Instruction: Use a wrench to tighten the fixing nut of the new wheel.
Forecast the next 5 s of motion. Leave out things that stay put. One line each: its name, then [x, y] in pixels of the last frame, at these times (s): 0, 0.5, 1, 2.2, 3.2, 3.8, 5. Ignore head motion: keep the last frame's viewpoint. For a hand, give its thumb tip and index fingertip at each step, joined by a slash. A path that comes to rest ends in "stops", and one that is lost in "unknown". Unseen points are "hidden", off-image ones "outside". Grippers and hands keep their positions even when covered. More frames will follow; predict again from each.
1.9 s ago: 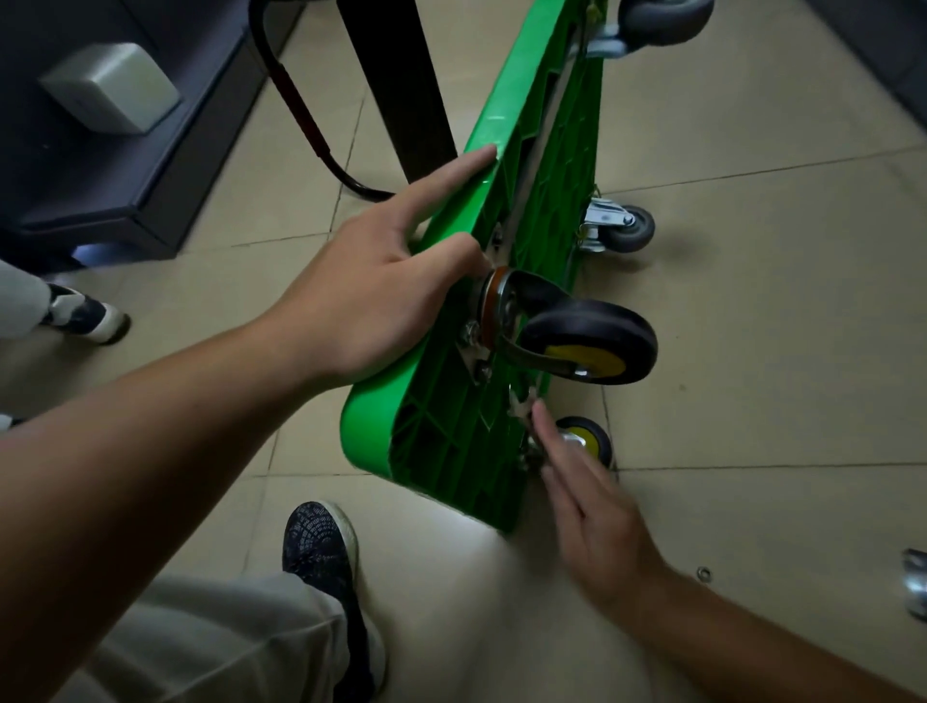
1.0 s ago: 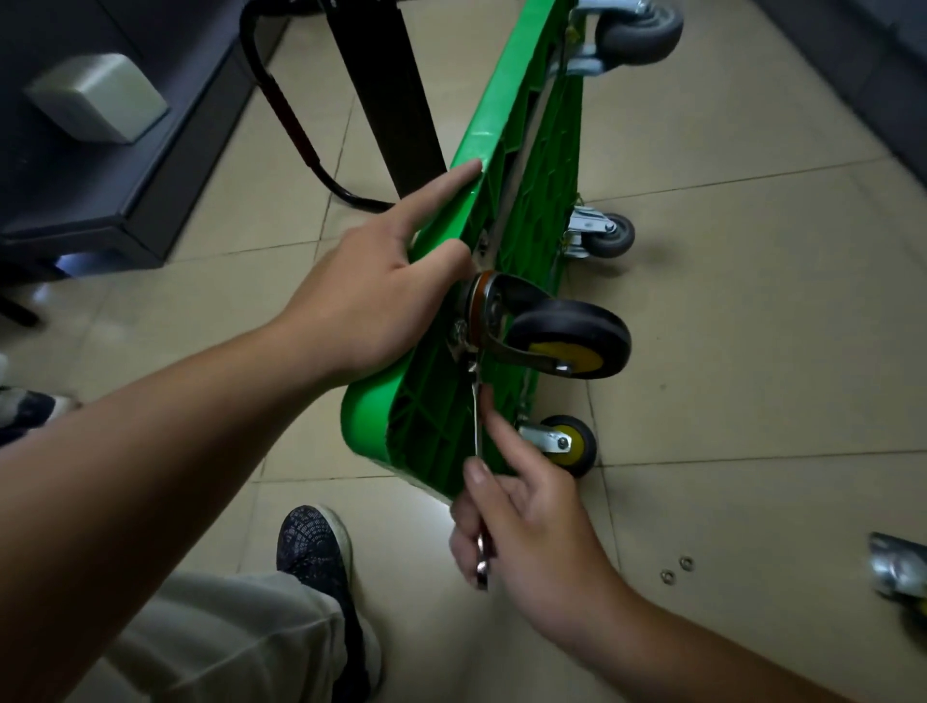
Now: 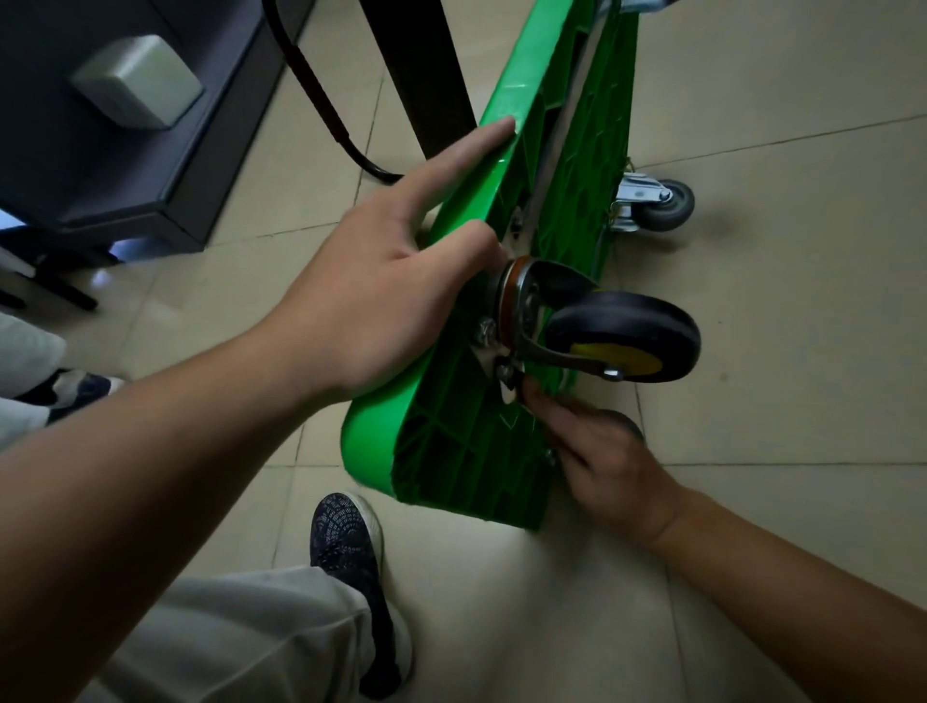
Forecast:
silver open-ended wrench: [533, 406] [525, 501] [534, 397] [531, 391] [547, 435] [530, 398] [533, 390]
left hand: [485, 237]/[518, 108] [507, 238]/[533, 95] [486, 237]/[512, 106] [486, 241]/[512, 108] [498, 236]/[523, 98] [484, 236]/[508, 103] [487, 237]/[508, 108]
right hand: [547, 421]/[526, 371] [505, 567]/[514, 463] [554, 391]/[521, 359] [571, 385]/[527, 350] [560, 481]/[537, 411] [545, 406]/[516, 362] [566, 404]/[533, 360]

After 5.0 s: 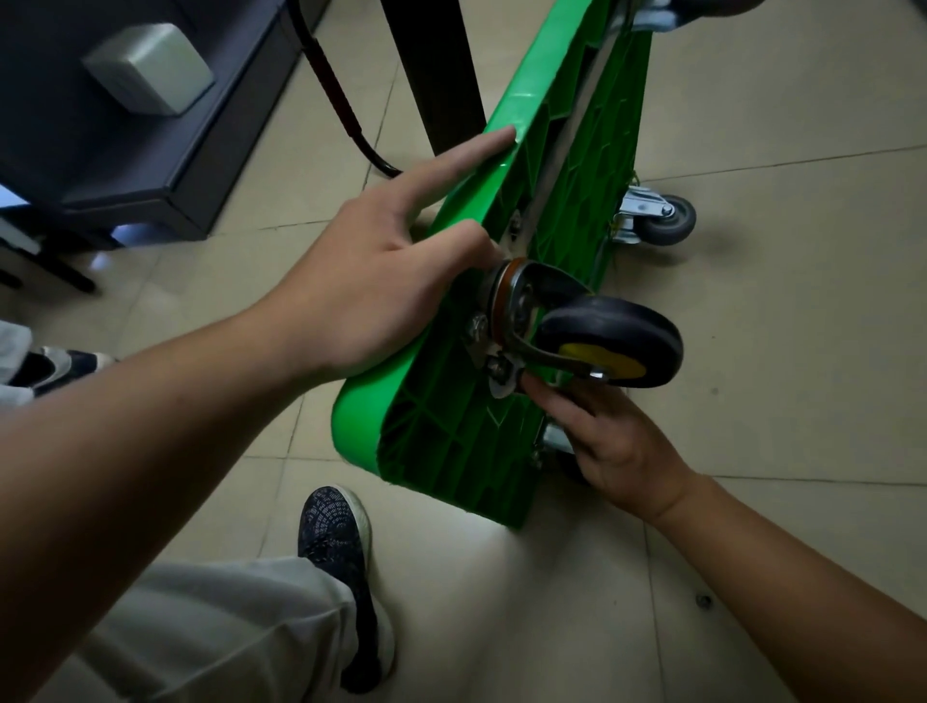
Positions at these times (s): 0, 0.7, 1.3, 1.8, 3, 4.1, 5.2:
silver open-ended wrench: [527, 391] [469, 481] [445, 458] [477, 510] [522, 402] [629, 612] [629, 612]
green platform trolley: [521, 246] [517, 245] [511, 244] [513, 249] [516, 251] [533, 245] [498, 264]
small metal nut: [704, 600] [704, 600] [704, 600] [704, 600] hidden [706, 597] [479, 276]
left hand: [491, 238]/[518, 115] [495, 233]/[526, 109] [491, 238]/[512, 113] [483, 241]/[513, 115] [486, 238]/[516, 117] [474, 240]/[511, 119] [448, 322]/[491, 166]
right hand: [559, 406]/[529, 361] [459, 447]/[457, 390] [446, 430]/[461, 361] [472, 505]/[465, 424] [528, 418]/[512, 366] [700, 608]/[702, 597] [487, 299]/[496, 269]

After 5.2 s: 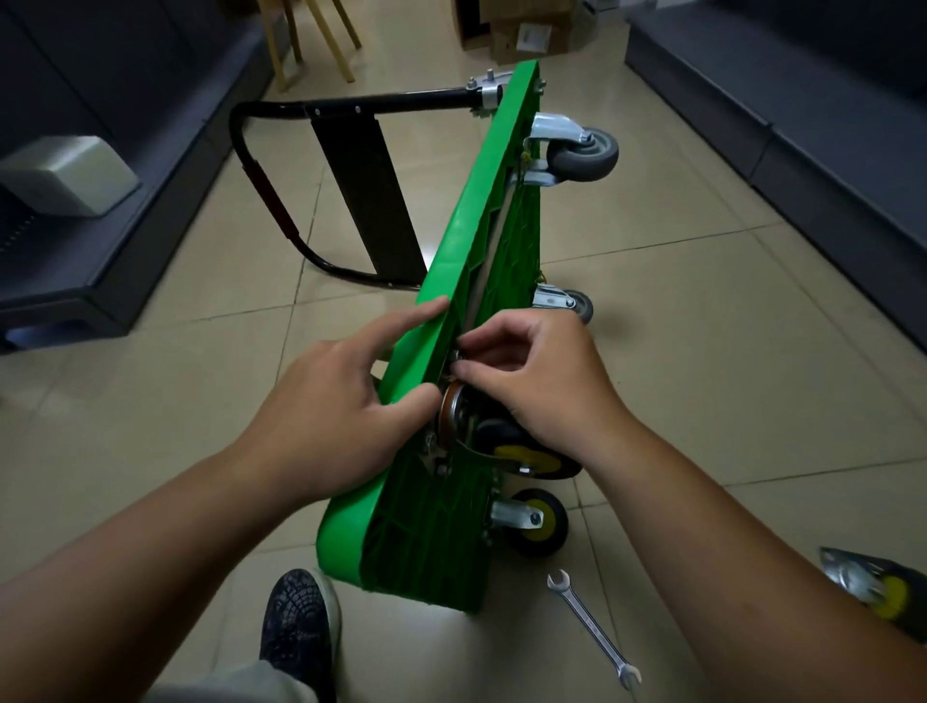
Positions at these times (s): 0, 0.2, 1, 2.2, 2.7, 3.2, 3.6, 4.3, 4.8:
silver open-ended wrench: [594, 628] [594, 628] [594, 628] [647, 465] [536, 309] [405, 279] [371, 280] [398, 361] [360, 267]
green platform trolley: [471, 348] [465, 343] [465, 343] [475, 337] [445, 310] [412, 283] [405, 286] [412, 286] [404, 289]
small metal nut: [456, 357] [454, 352] [458, 356] [465, 351] [404, 336] [337, 308] [349, 318] stops
left hand: [440, 390]/[460, 287] [443, 385]/[454, 285] [441, 381]/[454, 282] [468, 392]/[469, 278] [372, 381]/[394, 283] [319, 336]/[340, 252] stops
right hand: [456, 371]/[461, 349] [455, 363]/[461, 349] [465, 333]/[463, 366] [649, 481]/[648, 482] [553, 323]/[544, 309] [443, 292]/[443, 284] [411, 282]/[412, 273] [417, 369]/[415, 384] [397, 271]/[414, 271]

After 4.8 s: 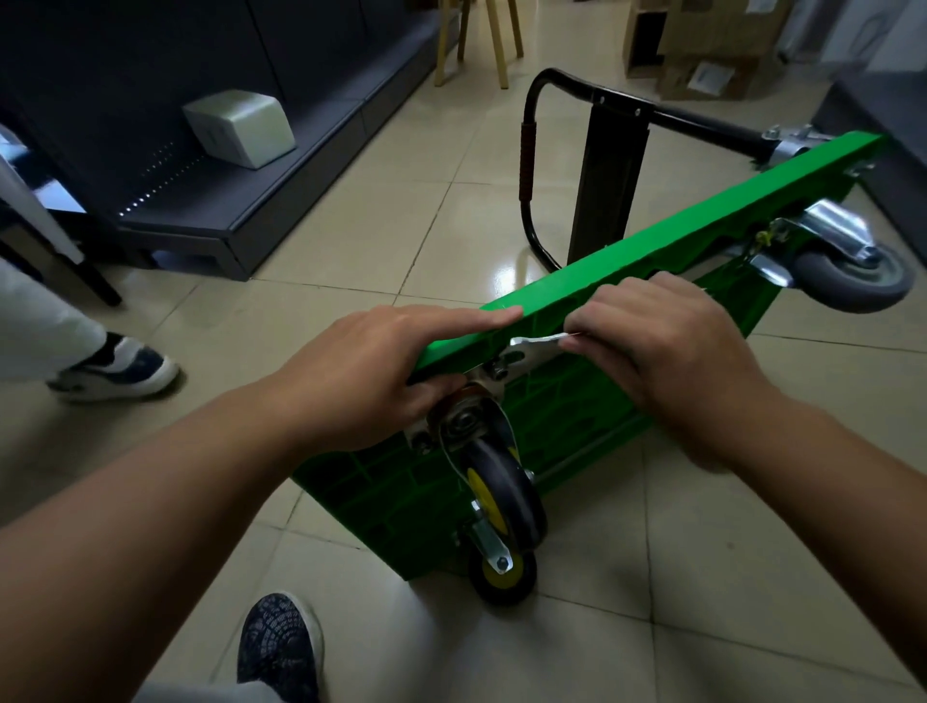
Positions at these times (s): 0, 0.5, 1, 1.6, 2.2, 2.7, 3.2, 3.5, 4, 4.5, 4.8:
silver open-ended wrench: [571, 341] [560, 353] [545, 363] [589, 478] [579, 347] [520, 403] [604, 468] [595, 346] [572, 349] [518, 415] [561, 465]
right hand: [570, 330]/[581, 330] [551, 341]/[570, 343] [544, 359]/[552, 363] [568, 477]/[588, 490] [554, 347]/[579, 336] [508, 396]/[519, 412] [579, 474]/[611, 477] [577, 342]/[610, 334] [540, 357]/[573, 343] [508, 394]/[515, 421] [543, 461]/[573, 471]

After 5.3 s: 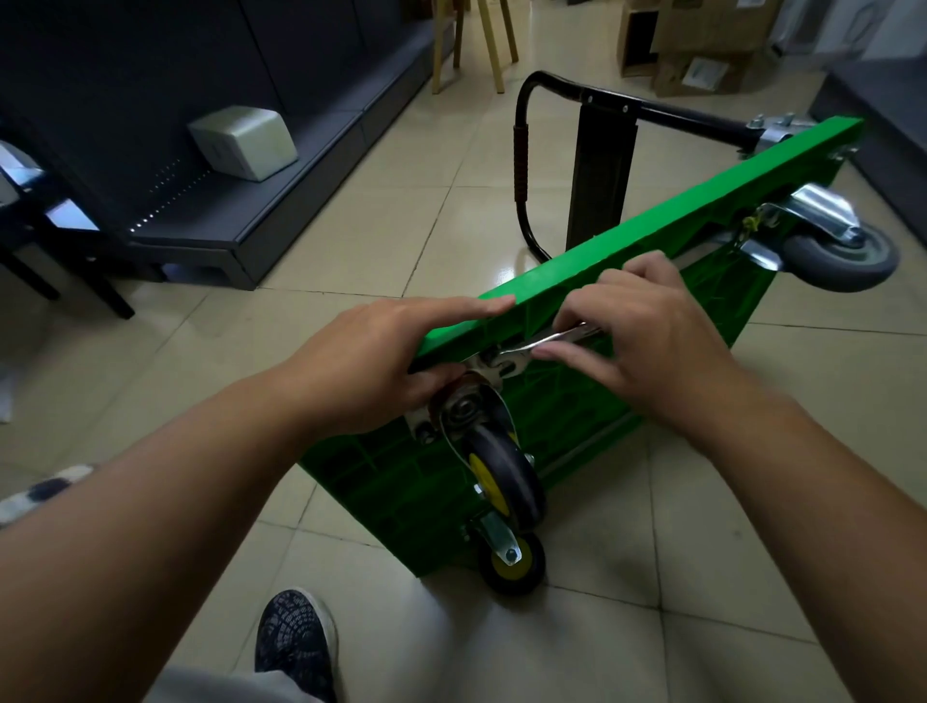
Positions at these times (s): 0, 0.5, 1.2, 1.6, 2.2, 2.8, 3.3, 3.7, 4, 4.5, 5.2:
silver open-ended wrench: [568, 335] [555, 329] [584, 457] [570, 322] [521, 389] [603, 348] [555, 324] [555, 329] [515, 401] [587, 360] [556, 316]
right hand: [539, 348]/[569, 332] [529, 338]/[559, 322] [548, 451]/[586, 455] [544, 330]/[580, 311] [502, 376]/[512, 393] [578, 359]/[612, 347] [530, 340]/[565, 311] [524, 343]/[563, 323] [499, 377]/[500, 397] [562, 369]/[593, 360] [516, 337]/[566, 292]

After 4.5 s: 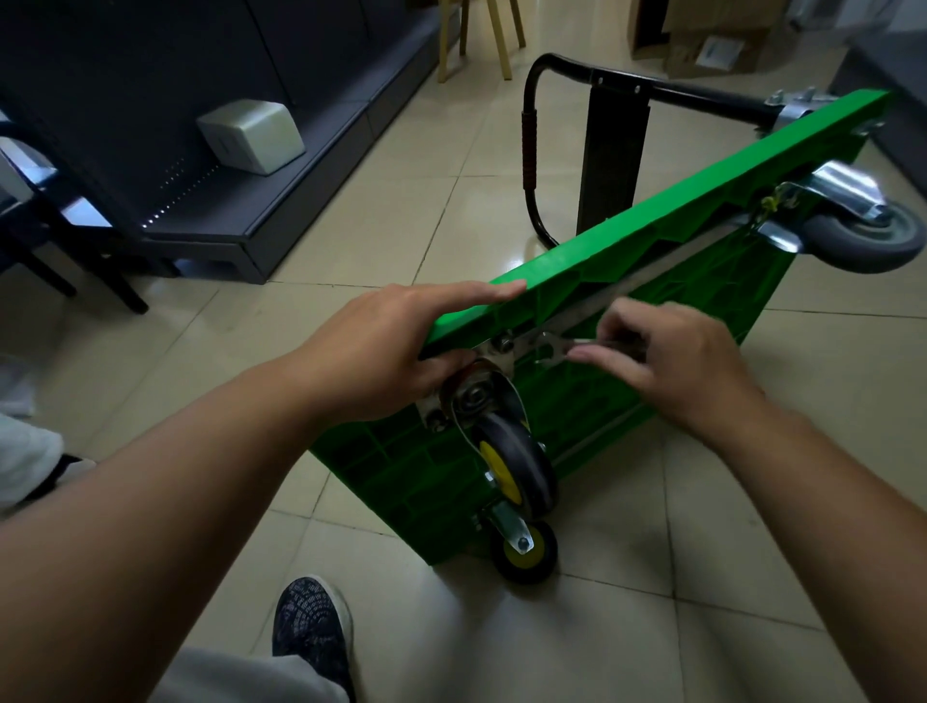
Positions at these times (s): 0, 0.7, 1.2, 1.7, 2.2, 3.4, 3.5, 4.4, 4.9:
silver open-ended wrench: [601, 346] [570, 301] [578, 343] [554, 390] [583, 299] [534, 388] [573, 409] [563, 306] [571, 317]
right hand: [576, 356]/[608, 347] [529, 323]/[580, 277] [535, 349]/[574, 341] [539, 381]/[551, 407] [570, 298]/[598, 284] [530, 376]/[525, 396] [547, 405]/[560, 421] [552, 308]/[572, 280] [544, 325]/[582, 307]

